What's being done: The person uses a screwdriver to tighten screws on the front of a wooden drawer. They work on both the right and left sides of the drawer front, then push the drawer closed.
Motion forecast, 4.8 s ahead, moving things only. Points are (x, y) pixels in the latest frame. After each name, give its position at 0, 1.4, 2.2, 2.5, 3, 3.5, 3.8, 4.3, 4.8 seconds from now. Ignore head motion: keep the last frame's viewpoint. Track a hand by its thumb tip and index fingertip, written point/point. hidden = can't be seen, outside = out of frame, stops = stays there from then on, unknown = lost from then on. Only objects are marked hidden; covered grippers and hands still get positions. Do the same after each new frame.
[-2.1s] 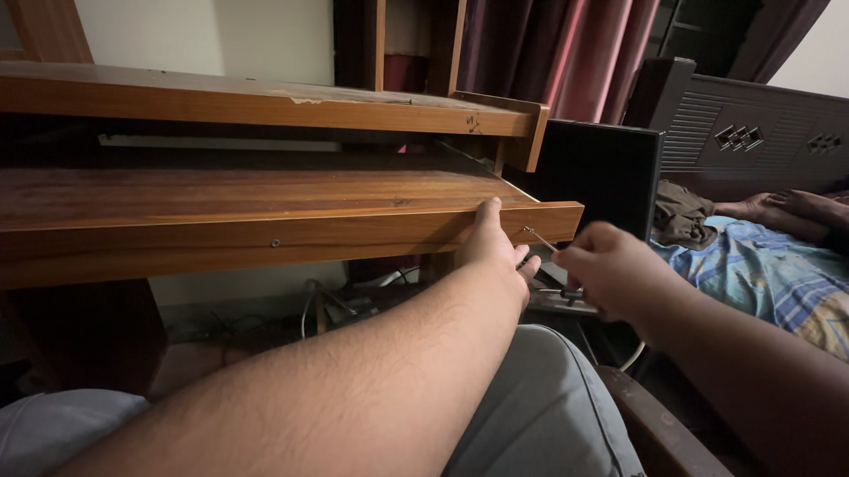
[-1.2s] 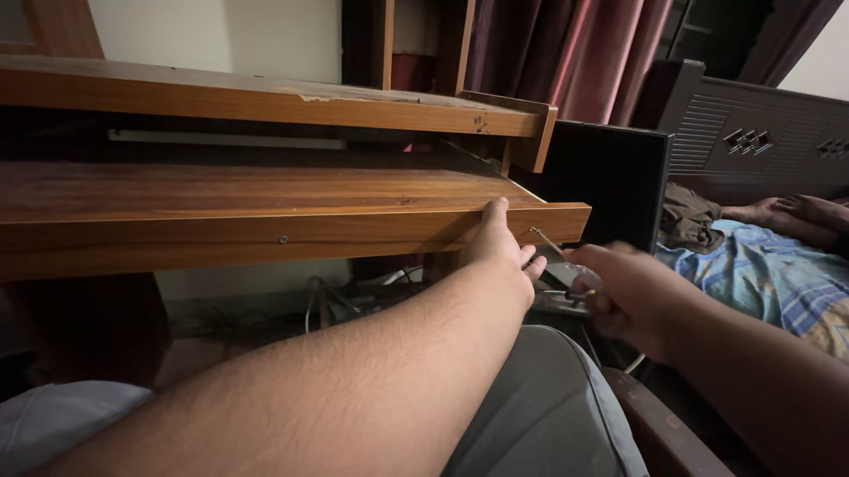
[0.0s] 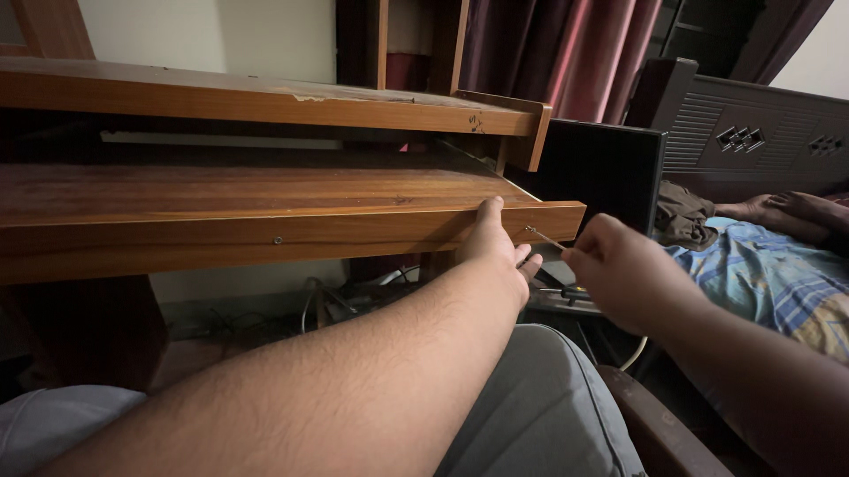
right hand: (564, 256)/(584, 261) (560, 247)/(563, 266) (566, 245)/(569, 263) (556, 258)/(581, 264) (559, 241)/(561, 257) (556, 262)/(581, 266) (566, 274)/(554, 263) (553, 259)/(568, 274) (557, 243)/(556, 263)

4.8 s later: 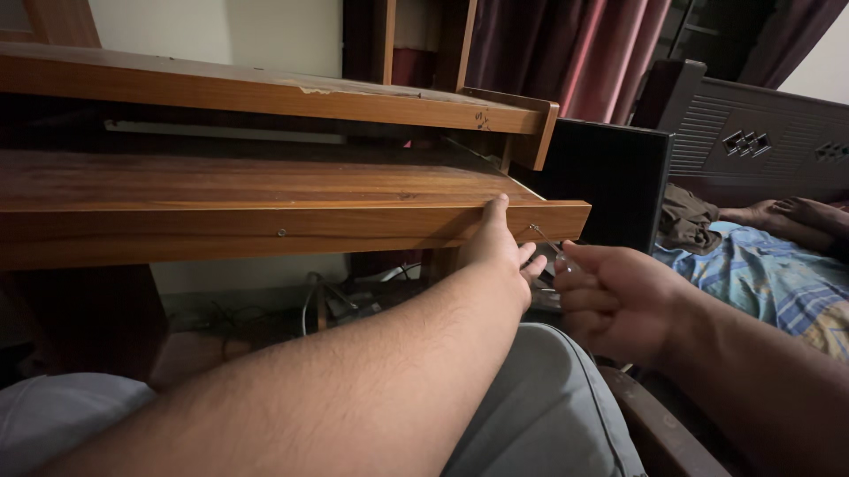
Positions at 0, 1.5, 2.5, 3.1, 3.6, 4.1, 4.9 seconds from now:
right hand: (564, 243)/(563, 264) (568, 259)/(582, 281) (574, 253)/(595, 268) (575, 243)/(582, 269) (566, 256)/(576, 274) (572, 255)/(581, 273) (577, 241)/(582, 265)

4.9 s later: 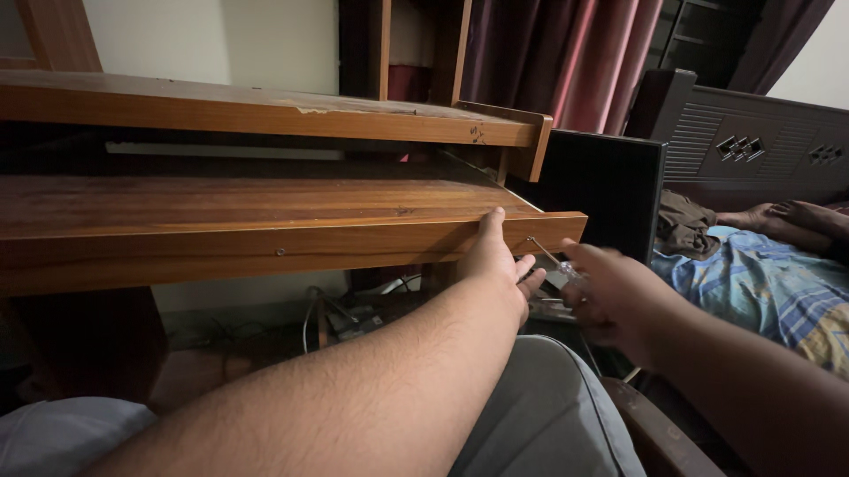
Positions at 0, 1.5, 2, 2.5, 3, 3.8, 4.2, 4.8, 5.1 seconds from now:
right hand: (570, 252)/(575, 275) (561, 255)/(565, 269) (555, 267)/(576, 270) (564, 250)/(567, 264) (558, 266)/(569, 272) (569, 257)/(577, 275) (561, 264)/(588, 275) stops

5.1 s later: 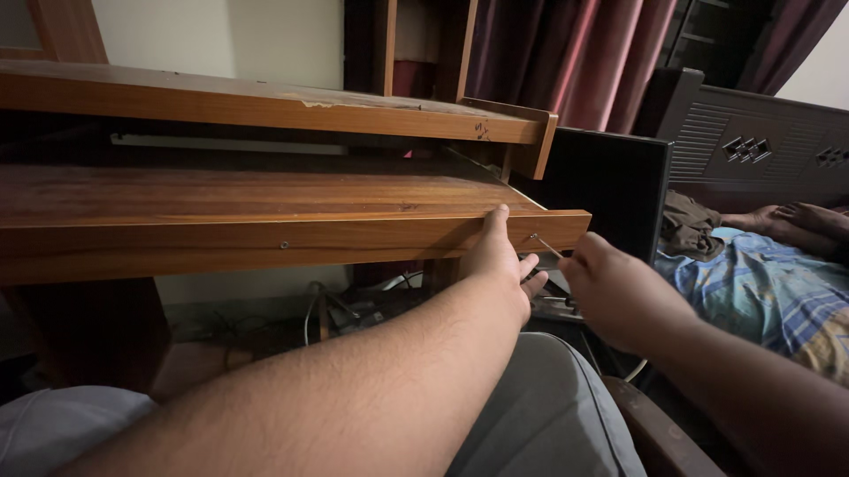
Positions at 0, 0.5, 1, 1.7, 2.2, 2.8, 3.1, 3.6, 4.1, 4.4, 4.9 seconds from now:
right hand: (566, 263)/(580, 269) (570, 251)/(572, 267) (563, 259)/(582, 273) (563, 263)/(582, 268) (569, 249)/(569, 265) (563, 261)/(579, 266) (567, 247)/(579, 262) (560, 261)/(583, 263) (563, 245)/(571, 261) (564, 262)/(569, 268) (558, 254)/(569, 273)

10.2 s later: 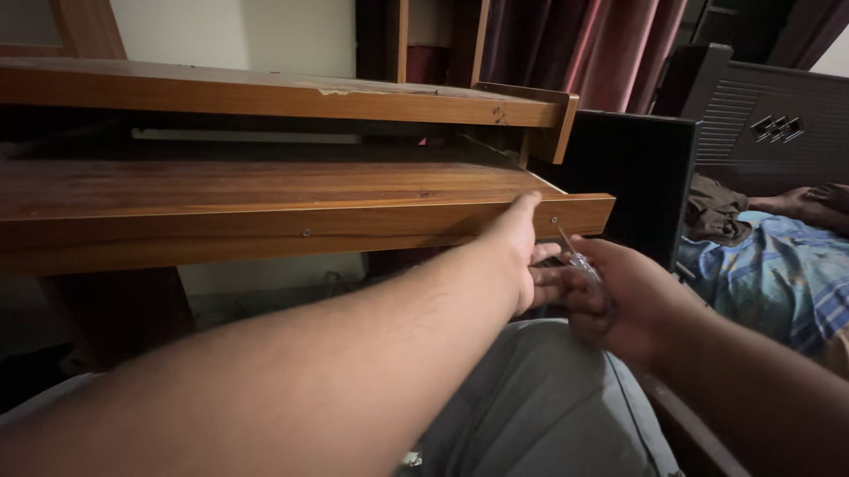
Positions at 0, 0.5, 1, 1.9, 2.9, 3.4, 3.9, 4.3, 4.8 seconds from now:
screwdriver with clear handle: (581, 264) (579, 274) (582, 271) (593, 272) (605, 284) (586, 274) (573, 276) (569, 269) (557, 268)
small metal screw: (435, 91) hidden hidden (400, 73) outside outside outside outside outside
left hand: (536, 189)/(540, 231) (497, 88)/(489, 98) (428, 85)/(431, 75) (403, 86)/(403, 91) outside outside outside outside outside
right hand: (576, 241)/(572, 260) (588, 245)/(567, 267) (584, 239)/(564, 267) (602, 253)/(587, 270) (605, 266)/(592, 280) (586, 259)/(574, 271) (572, 258)/(559, 270) (570, 255)/(557, 265) (563, 255)/(551, 267)

